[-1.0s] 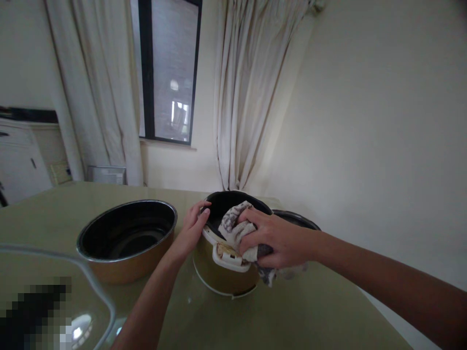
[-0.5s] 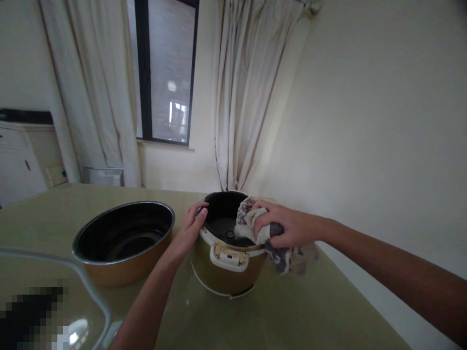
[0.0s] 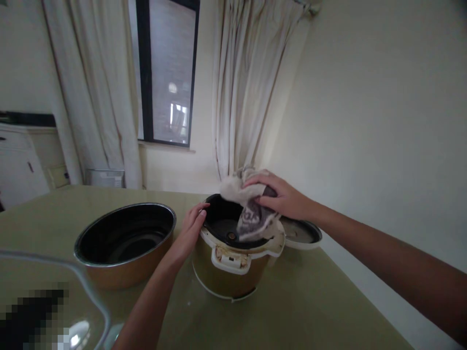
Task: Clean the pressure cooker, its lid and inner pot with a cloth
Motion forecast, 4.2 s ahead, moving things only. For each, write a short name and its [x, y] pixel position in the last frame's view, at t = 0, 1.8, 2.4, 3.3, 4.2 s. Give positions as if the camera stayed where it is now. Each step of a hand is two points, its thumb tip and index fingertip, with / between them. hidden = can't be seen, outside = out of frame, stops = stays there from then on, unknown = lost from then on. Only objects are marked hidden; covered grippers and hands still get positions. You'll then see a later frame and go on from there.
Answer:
patterned grey and white cloth: [250, 206] [229, 241] [256, 204] [235, 194] [228, 197]
right hand: [256, 201]/[244, 191] [215, 244]/[217, 229] [262, 216]/[256, 205] [231, 196]/[226, 185] [221, 196]/[218, 186]

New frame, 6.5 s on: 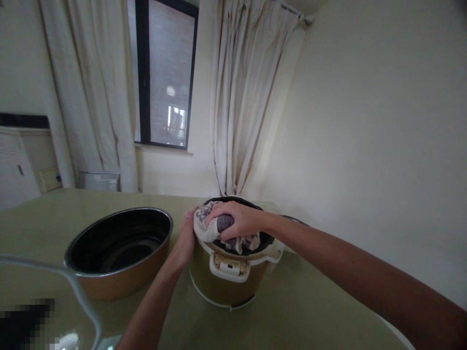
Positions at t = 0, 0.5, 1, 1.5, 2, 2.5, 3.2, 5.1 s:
patterned grey and white cloth: [218, 227] [243, 238] [229, 204] [245, 239] [247, 237] [245, 238] [221, 201] hidden
right hand: [220, 238]/[208, 229] [225, 244]/[217, 245] [226, 224]/[224, 224] [226, 242]/[222, 244] [230, 243]/[228, 241] [223, 241]/[221, 241] [223, 228]/[227, 230] unknown

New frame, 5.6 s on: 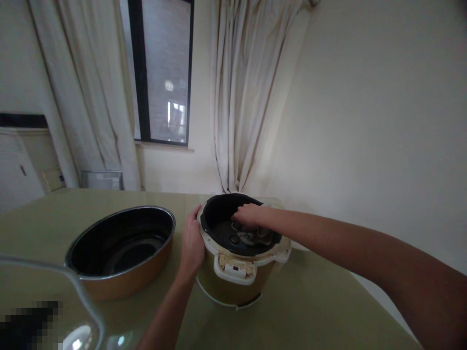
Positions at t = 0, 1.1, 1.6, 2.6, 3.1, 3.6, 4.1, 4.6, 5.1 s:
patterned grey and white cloth: [252, 233] [251, 240] [243, 205] [247, 203] [235, 241] [246, 231] [238, 235] [229, 230] [225, 206]
right hand: [243, 229]/[236, 225] [248, 247]/[234, 244] [223, 221]/[216, 222] [226, 224]/[220, 226] [237, 248]/[224, 254] [235, 227]/[229, 224] [223, 236]/[219, 232] [211, 226]/[210, 222] [237, 221]/[239, 223]

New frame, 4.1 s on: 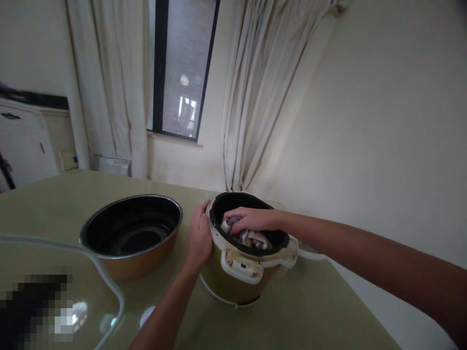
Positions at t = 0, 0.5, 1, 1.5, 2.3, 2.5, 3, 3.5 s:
patterned grey and white cloth: [246, 234] [237, 228] [233, 204] [258, 217] [242, 211] [225, 209] [249, 210] [241, 230]
right hand: [230, 233]/[226, 228] [220, 222]/[219, 218] [243, 220]/[245, 223] [264, 235]/[261, 233] [246, 221]/[244, 226] [236, 219]/[228, 226] [256, 235]/[252, 231] [227, 228]/[226, 225]

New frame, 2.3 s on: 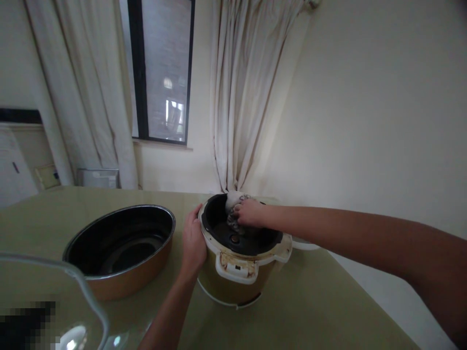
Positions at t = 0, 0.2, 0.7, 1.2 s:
patterned grey and white cloth: [236, 211] [218, 212] [243, 209] [234, 231]
right hand: [240, 221]/[239, 226] [230, 220]/[223, 228] [251, 233]/[247, 230] [220, 230]/[219, 228]

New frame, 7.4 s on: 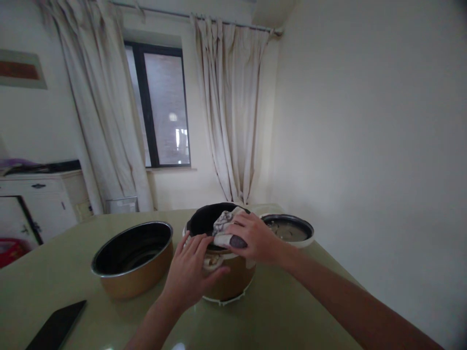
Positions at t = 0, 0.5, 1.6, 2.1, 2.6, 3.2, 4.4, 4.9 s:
patterned grey and white cloth: [229, 229] [254, 225] [253, 267] [261, 238] [254, 266] hidden [239, 275] [260, 227]
gold pressure cooker body with white rim: [220, 254] [220, 248] [221, 245] [220, 245] [219, 246] [219, 246] [214, 244] [217, 257]
left hand: [221, 261]/[215, 242] [212, 251]/[212, 240] [236, 248]/[234, 235] [228, 247]/[229, 236] [229, 247]/[227, 232] [225, 242]/[228, 237] [247, 238]/[235, 236] [235, 265]/[228, 254]
right hand: [225, 246]/[225, 233] [257, 242]/[254, 231] [251, 266]/[257, 257] [261, 230]/[260, 224] [254, 254]/[256, 243] unknown

